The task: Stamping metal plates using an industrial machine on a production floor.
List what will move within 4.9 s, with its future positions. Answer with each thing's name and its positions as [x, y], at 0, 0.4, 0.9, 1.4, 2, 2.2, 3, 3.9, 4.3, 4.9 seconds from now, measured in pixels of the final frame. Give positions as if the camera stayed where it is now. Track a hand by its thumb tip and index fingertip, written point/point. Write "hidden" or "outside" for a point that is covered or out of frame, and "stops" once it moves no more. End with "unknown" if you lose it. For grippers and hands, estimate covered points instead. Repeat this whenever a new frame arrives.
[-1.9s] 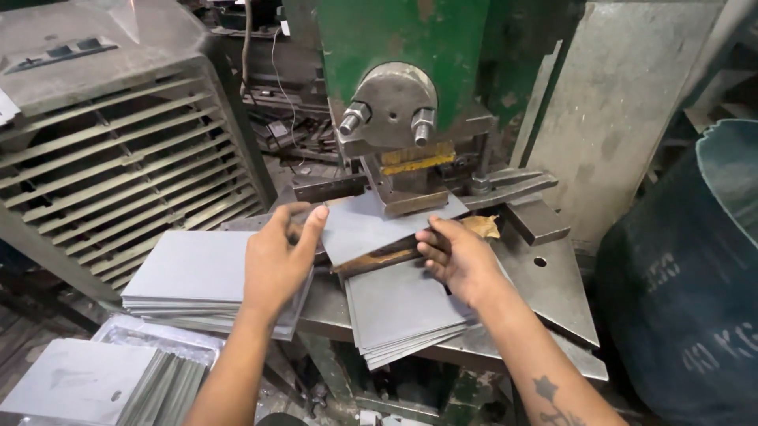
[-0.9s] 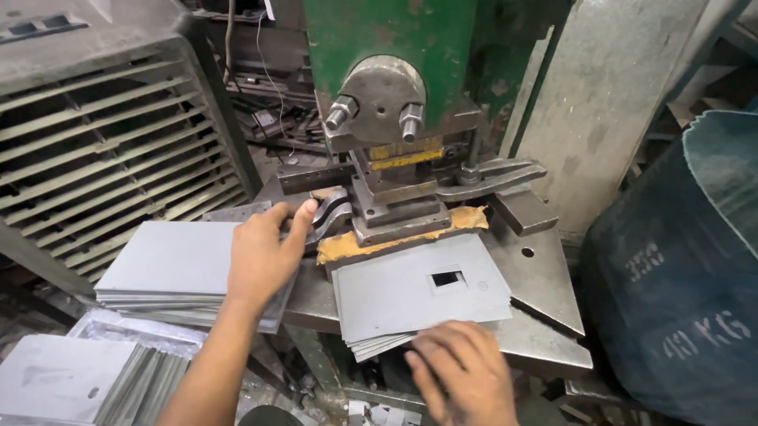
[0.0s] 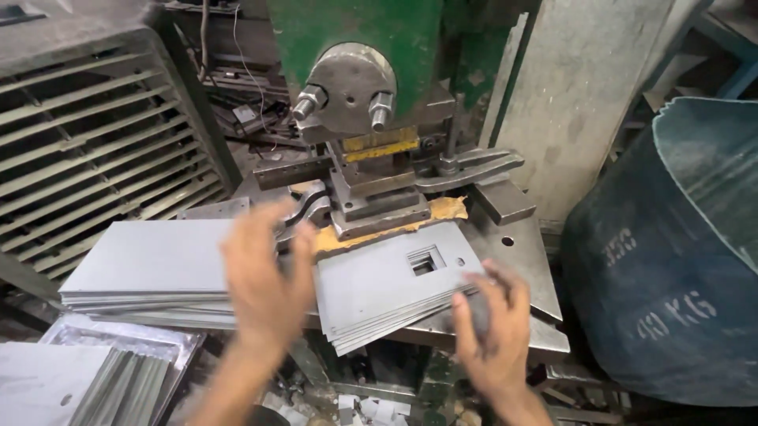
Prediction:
stack of grey plates with square cutouts: [397, 286] [398, 286] [401, 284] [397, 305] [393, 315] [397, 313] [448, 289] [443, 274] [445, 281] [446, 269]
left hand: [306, 227]/[290, 206] [321, 328]/[309, 339] [345, 304]/[353, 319] [347, 295]/[360, 322] [349, 326]/[334, 333] [356, 323]/[338, 329] [420, 301]/[367, 240] [417, 308]/[362, 227] [409, 297]/[377, 255] [421, 305]/[375, 233]
right hand: [457, 297]/[470, 276] [462, 274]/[472, 256] [466, 274]/[472, 261] [469, 279]/[466, 267] [427, 242]/[471, 251] [433, 241]/[451, 248] [494, 289]/[509, 255] [500, 297]/[510, 227] [494, 290]/[510, 248] [494, 290]/[506, 232]

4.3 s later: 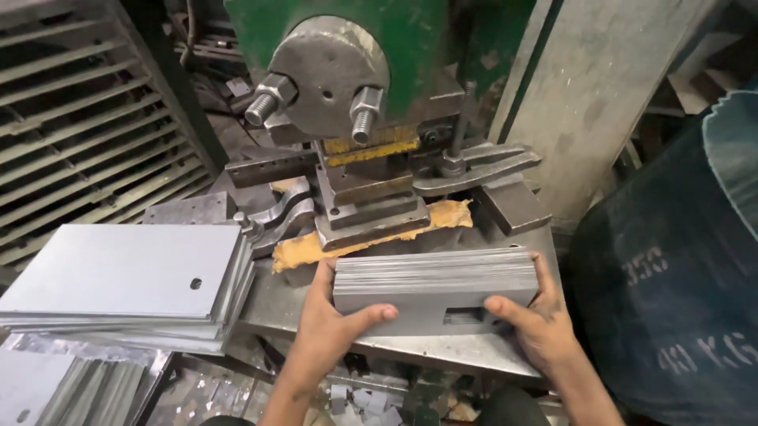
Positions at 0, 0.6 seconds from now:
left hand: [393, 311]/[359, 258] [405, 324]/[357, 233]
right hand: [490, 302]/[510, 252] [490, 306]/[507, 234]

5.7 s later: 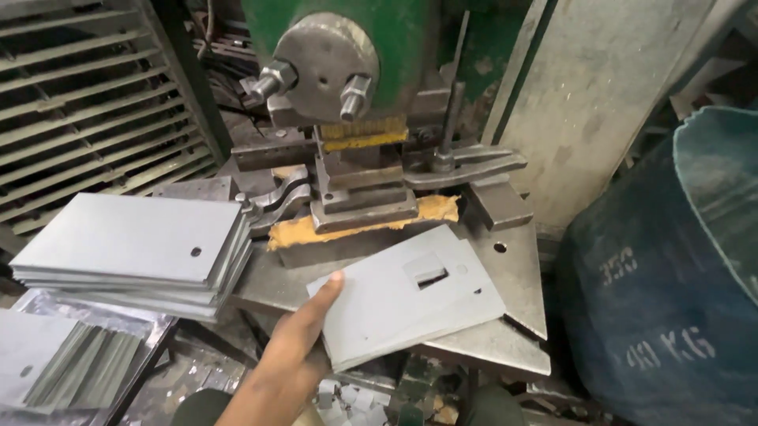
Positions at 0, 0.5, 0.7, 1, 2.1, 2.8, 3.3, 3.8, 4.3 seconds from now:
stack of grey plates with square cutouts: [409, 296] [405, 299] [405, 299] [405, 299] [407, 317] [402, 302] [419, 300] [416, 308] [419, 307]
thin stack of grey plates with square cutouts: hidden hidden hidden [479, 314] [406, 284] [403, 281] [420, 286] stops

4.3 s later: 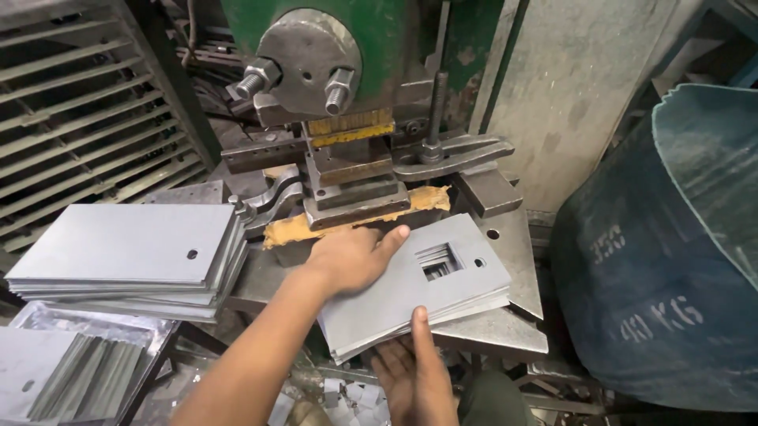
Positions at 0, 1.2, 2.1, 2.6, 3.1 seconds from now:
stack of grey plates with square cutouts: [412, 296] [396, 316] stops
thin stack of grey plates with square cutouts: [412, 278] [438, 329] [430, 271] [447, 274] [450, 272]
left hand: [404, 231]/[374, 252] [373, 312]/[370, 300] [373, 270]/[363, 248] [395, 284]/[375, 239] [391, 294]/[388, 251]
right hand: [426, 315]/[404, 333] [446, 308]/[446, 324] [468, 289]/[482, 246] [496, 286]/[517, 225] [506, 291]/[512, 275]

